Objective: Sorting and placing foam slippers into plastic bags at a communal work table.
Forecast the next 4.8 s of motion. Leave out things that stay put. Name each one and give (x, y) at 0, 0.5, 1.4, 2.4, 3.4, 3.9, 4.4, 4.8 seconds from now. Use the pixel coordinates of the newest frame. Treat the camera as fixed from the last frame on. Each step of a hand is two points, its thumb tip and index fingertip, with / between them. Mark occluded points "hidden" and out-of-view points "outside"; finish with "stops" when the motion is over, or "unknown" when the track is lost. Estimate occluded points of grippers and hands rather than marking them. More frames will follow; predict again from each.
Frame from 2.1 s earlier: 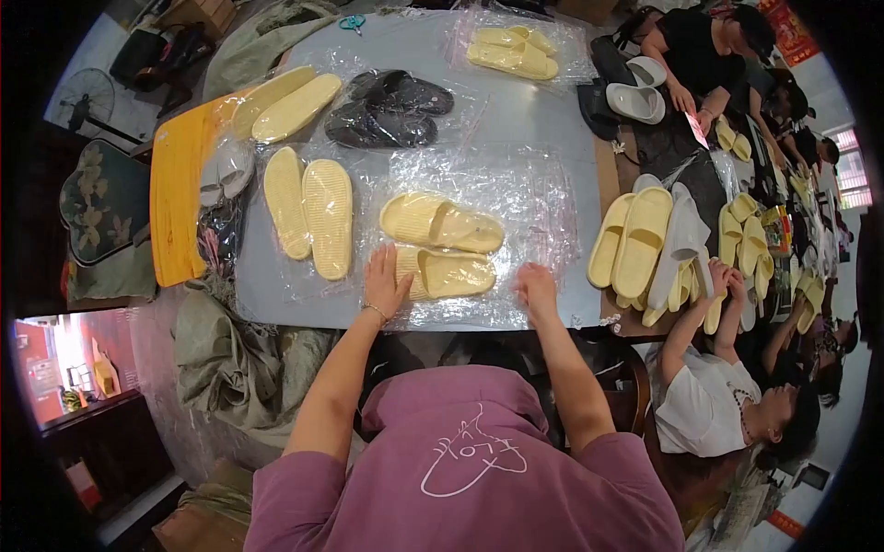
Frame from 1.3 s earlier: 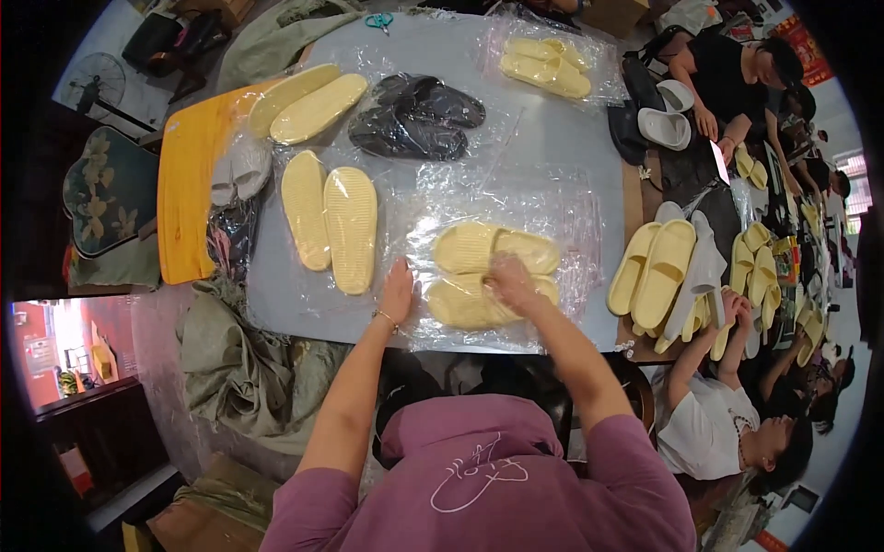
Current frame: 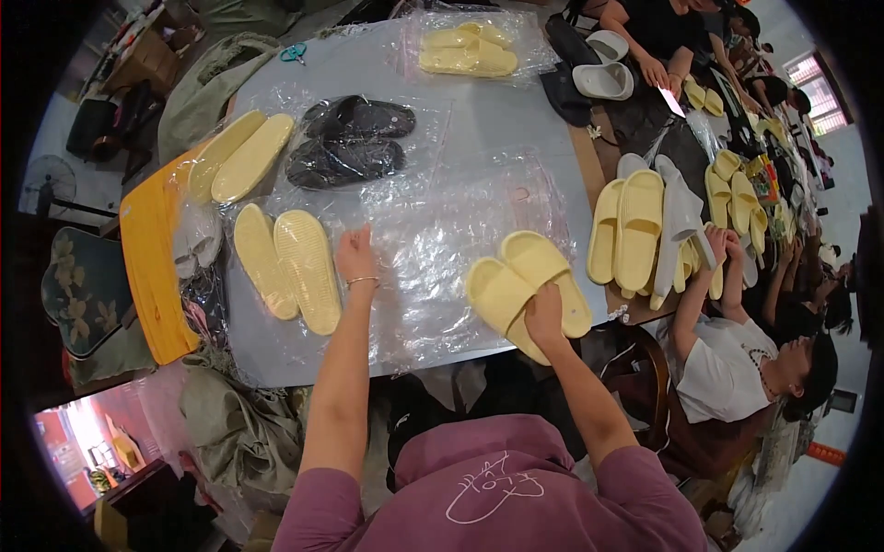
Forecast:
pair of yellow foam slippers: (526, 293) (436, 277) (447, 297) (448, 297) (454, 294) (687, 195) (678, 194) (694, 203)
clear plastic bag: (435, 276) (447, 282) (447, 290) (456, 290) (459, 269) stops
left hand: (369, 235)/(359, 237) (412, 298)/(396, 265) (442, 311)/(433, 273) (444, 311)/(439, 270) (395, 311)/(373, 289) (403, 320)/(371, 296) (330, 291)/(298, 275) (289, 289)/(260, 306)
right hand: (531, 303)/(531, 294) (446, 285)/(444, 277) (499, 283)/(499, 276) (523, 305)/(526, 303) (451, 303)/(454, 291) (687, 220)/(694, 218) (685, 201)/(689, 210) (620, 253)/(623, 236)

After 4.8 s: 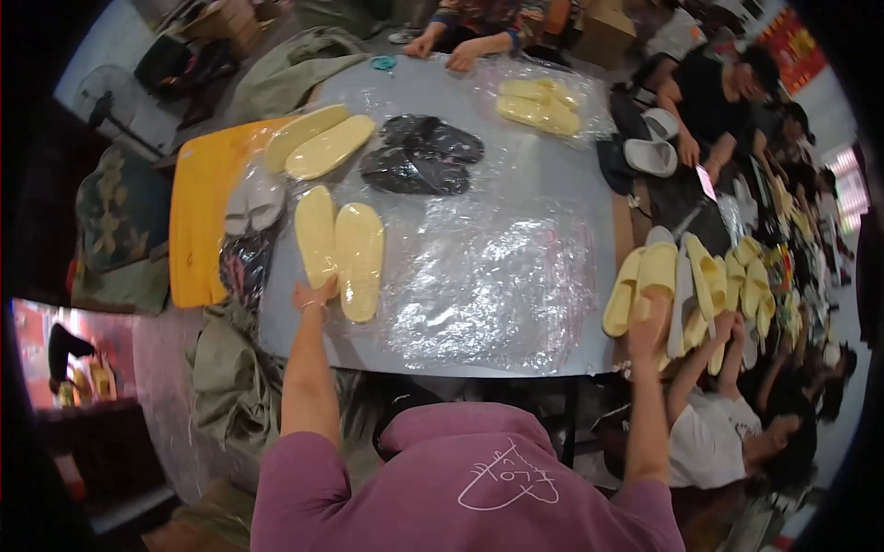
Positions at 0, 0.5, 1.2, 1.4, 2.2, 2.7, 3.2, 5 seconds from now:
pair of yellow foam slippers: (338, 251) (308, 283) (433, 326) (476, 311) (455, 303) (454, 299) (453, 296) (529, 304)
clear plastic bag: (337, 262) (304, 291) (448, 335) (475, 319) (465, 303) (469, 301) (454, 293) (477, 304)
left hand: (326, 277)/(291, 285) (272, 280)/(277, 276) (416, 255)/(434, 261) (448, 261)/(450, 246) (409, 305)/(390, 280) (416, 317)/(383, 292) (406, 320)/(379, 294) (432, 311)/(416, 280)
right hand: (633, 308)/(637, 294) (478, 359)/(474, 328) (475, 367)/(453, 312) (515, 315)/(502, 309) (504, 303)/(517, 295) (496, 318)/(486, 294) (453, 301)/(438, 289) (519, 305)/(526, 293)

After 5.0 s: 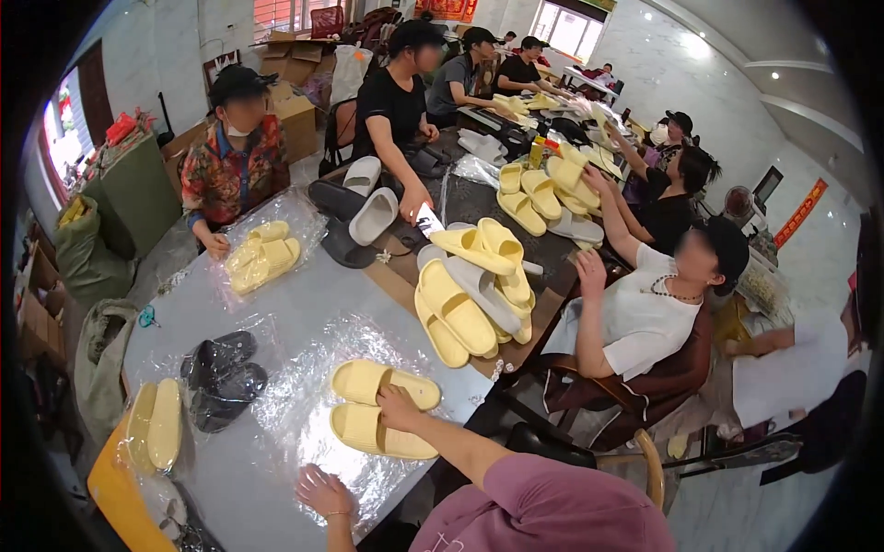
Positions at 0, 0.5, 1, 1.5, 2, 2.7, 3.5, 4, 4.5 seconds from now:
pair of yellow foam slippers: (384, 408) (381, 409) (342, 457) (377, 415) (374, 428) (380, 439) stops
clear plastic bag: (354, 444) (340, 445) (351, 438) (349, 450) (332, 439) (353, 432) stops
left hand: (335, 476)/(304, 466) (296, 458)/(268, 446) (343, 492)/(311, 485) (303, 493)/(277, 501) (296, 501)/(280, 498) (327, 472)/(310, 464) (346, 487)/(322, 480) stops
right hand: (381, 414)/(378, 401) (382, 417)/(375, 405) (344, 465)/(339, 461) (377, 421)/(368, 410) (372, 434)/(362, 424) (441, 403)/(456, 404) unknown

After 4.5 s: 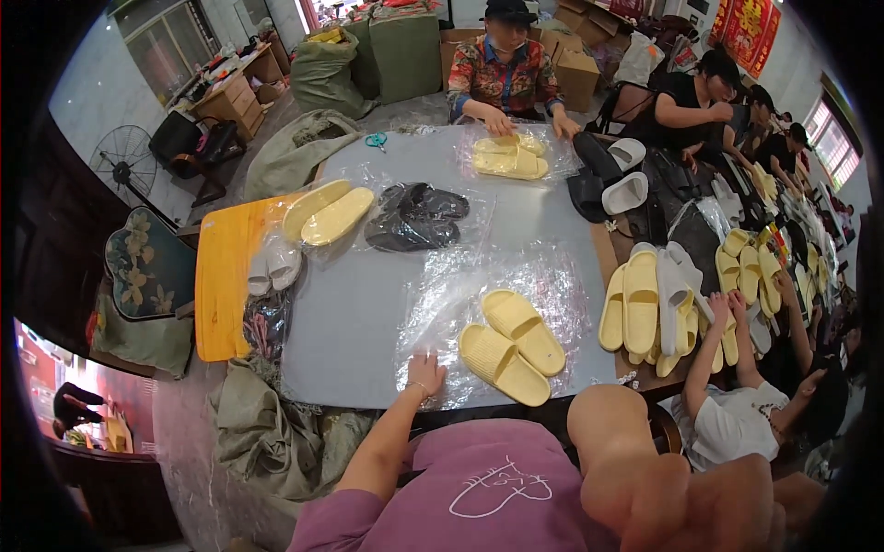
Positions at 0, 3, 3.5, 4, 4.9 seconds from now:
pair of yellow foam slippers: (512, 346) (512, 346) (512, 346) (512, 346) (511, 320)
left hand: (444, 369)/(432, 350) (443, 375)/(429, 349) (444, 374)/(431, 348) (443, 375)/(430, 348) (454, 367)/(439, 323)

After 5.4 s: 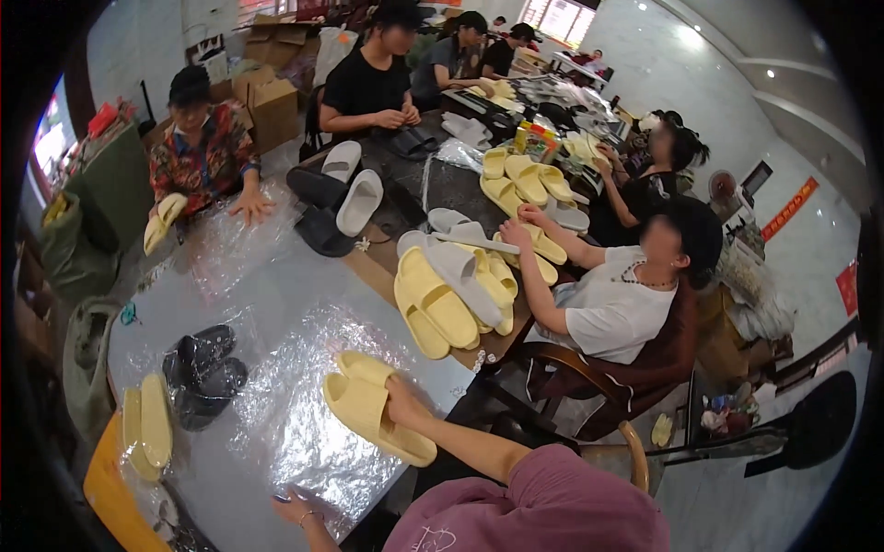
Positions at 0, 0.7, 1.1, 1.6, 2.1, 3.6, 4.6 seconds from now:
pair of yellow foam slippers: (376, 404) (380, 420) (388, 398) (347, 409) (348, 408) (344, 412) (376, 321)
clear plastic bag: (329, 435) (323, 418) (329, 426) (328, 427) (332, 418) (347, 417) (330, 424)
left hand: (289, 489)/(268, 495) (286, 480)/(271, 475) (285, 462)/(279, 458) (308, 466)/(279, 458) (333, 472)/(299, 464) (360, 435)/(341, 405) (347, 476)/(319, 461)
right hand: (382, 393)/(375, 377) (382, 412)/(378, 397) (384, 397)/(378, 378) (352, 416)/(344, 401) (353, 414)/(345, 403) (457, 388)/(461, 386) (370, 326)/(372, 317)

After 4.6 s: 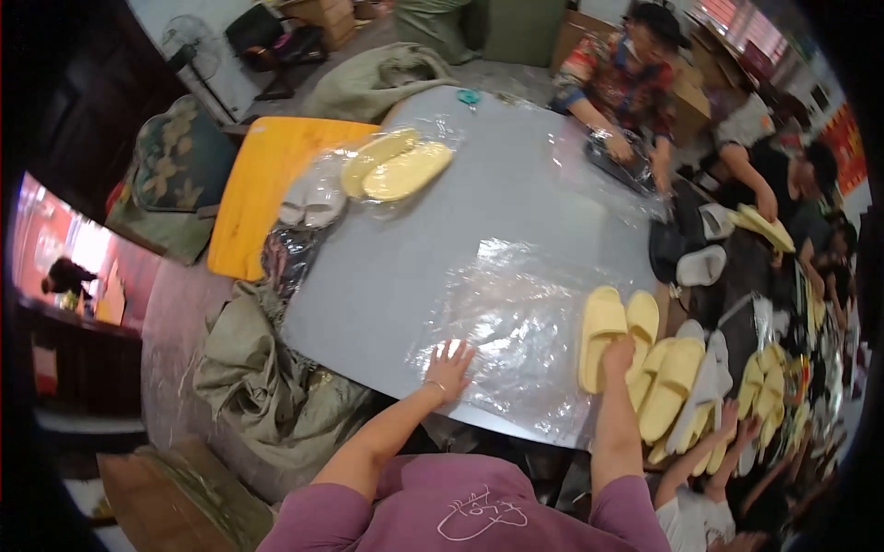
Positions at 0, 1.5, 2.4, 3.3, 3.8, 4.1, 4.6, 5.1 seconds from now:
pair of yellow foam slippers: (396, 166) (495, 350) (502, 375) (602, 392) (496, 357) stops
clear plastic bag: (391, 167) (504, 355) (503, 383) (494, 356) stops
left hand: (467, 379)/(470, 348) (413, 319)/(441, 313) (443, 343)/(433, 329) (431, 333)/(424, 319) (419, 368)/(425, 341) (385, 457)/(382, 447) (406, 500)/(389, 498) (415, 504)/(425, 487)
right hand: (616, 337)/(623, 334) (603, 377)/(584, 363) (541, 403)/(545, 385) (596, 413)/(619, 396) (523, 386)/(528, 370) (507, 493)/(514, 482) (478, 516)/(485, 522) (468, 511)/(470, 498)

